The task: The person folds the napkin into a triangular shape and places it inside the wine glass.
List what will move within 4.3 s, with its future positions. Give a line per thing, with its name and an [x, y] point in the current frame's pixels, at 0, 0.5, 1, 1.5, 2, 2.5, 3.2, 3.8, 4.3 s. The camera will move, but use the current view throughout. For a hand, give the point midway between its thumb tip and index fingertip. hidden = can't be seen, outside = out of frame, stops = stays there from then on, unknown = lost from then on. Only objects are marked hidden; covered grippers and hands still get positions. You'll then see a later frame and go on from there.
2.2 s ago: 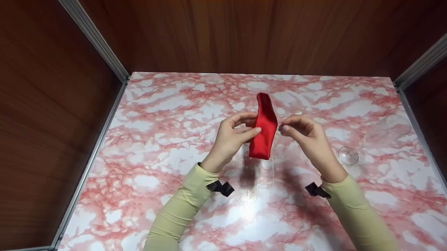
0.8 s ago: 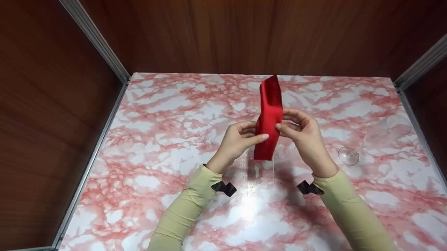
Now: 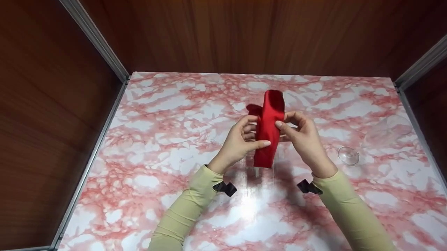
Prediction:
red satin napkin: [269, 128] [271, 129] [269, 130] [267, 127] [256, 121] [253, 118] stops
left hand: [269, 130] [270, 131] [268, 125] [267, 123] [256, 117] [252, 114] stops
right hand: [280, 120] [283, 116] [281, 118] [281, 116] [282, 119] [295, 121] [328, 129] [378, 133] [402, 137]

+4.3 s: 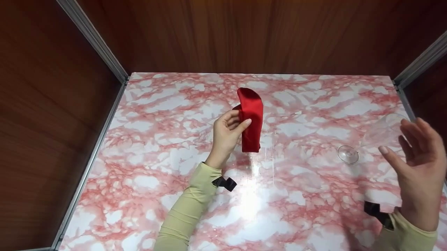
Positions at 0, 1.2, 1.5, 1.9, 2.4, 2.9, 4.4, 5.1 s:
clear wine glass: [373, 137] [373, 137] [373, 137] [373, 137] [352, 137] [317, 135] [273, 130] [274, 130]
right hand: [401, 136] [401, 127] [393, 126] [386, 125] [362, 126] [325, 126] [276, 121] [279, 120]

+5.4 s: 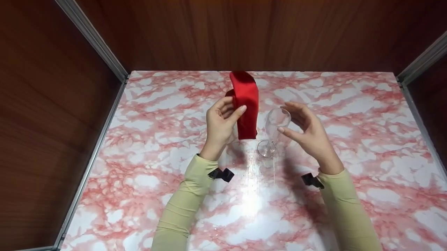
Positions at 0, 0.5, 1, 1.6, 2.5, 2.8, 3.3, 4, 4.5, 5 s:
red satin napkin: [247, 105] [248, 91] [262, 80] [285, 77] [288, 81] [289, 81] [289, 81] [290, 86] [290, 88] [288, 90]
left hand: [245, 102] [246, 89] [258, 81] [282, 85] [285, 93] [286, 93] [286, 92] [286, 98] [286, 100] [285, 102]
right hand: [286, 114] [293, 105] [291, 97] [296, 86] [299, 92] [298, 98] [291, 103] [291, 106] [296, 102] [297, 98]

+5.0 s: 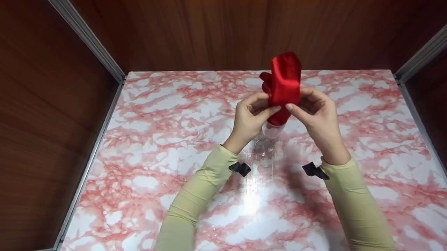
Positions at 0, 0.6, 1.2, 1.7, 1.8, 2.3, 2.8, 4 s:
red satin napkin: [284, 89] [281, 89] [289, 86] [286, 91] [286, 90] [282, 95] [281, 98] [275, 101]
left hand: [281, 102] [281, 107] [280, 95] [279, 97] [278, 99] [276, 104] [275, 102] [270, 104]
right hand: [293, 97] [292, 95] [301, 92] [297, 99] [296, 100] [292, 104] [296, 103] [288, 104]

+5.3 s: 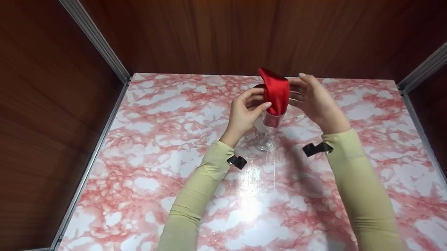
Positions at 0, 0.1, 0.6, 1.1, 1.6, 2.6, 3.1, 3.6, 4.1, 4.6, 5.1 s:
red satin napkin: [276, 94] [277, 94] [276, 84] [285, 78] [287, 116] [280, 122] [277, 117] [277, 115] [278, 104] [275, 101] [275, 99]
right hand: [294, 77] [291, 76] [286, 64] [301, 64] [308, 115] [295, 133] [292, 124] [281, 117] [286, 113] [289, 101] [290, 98]

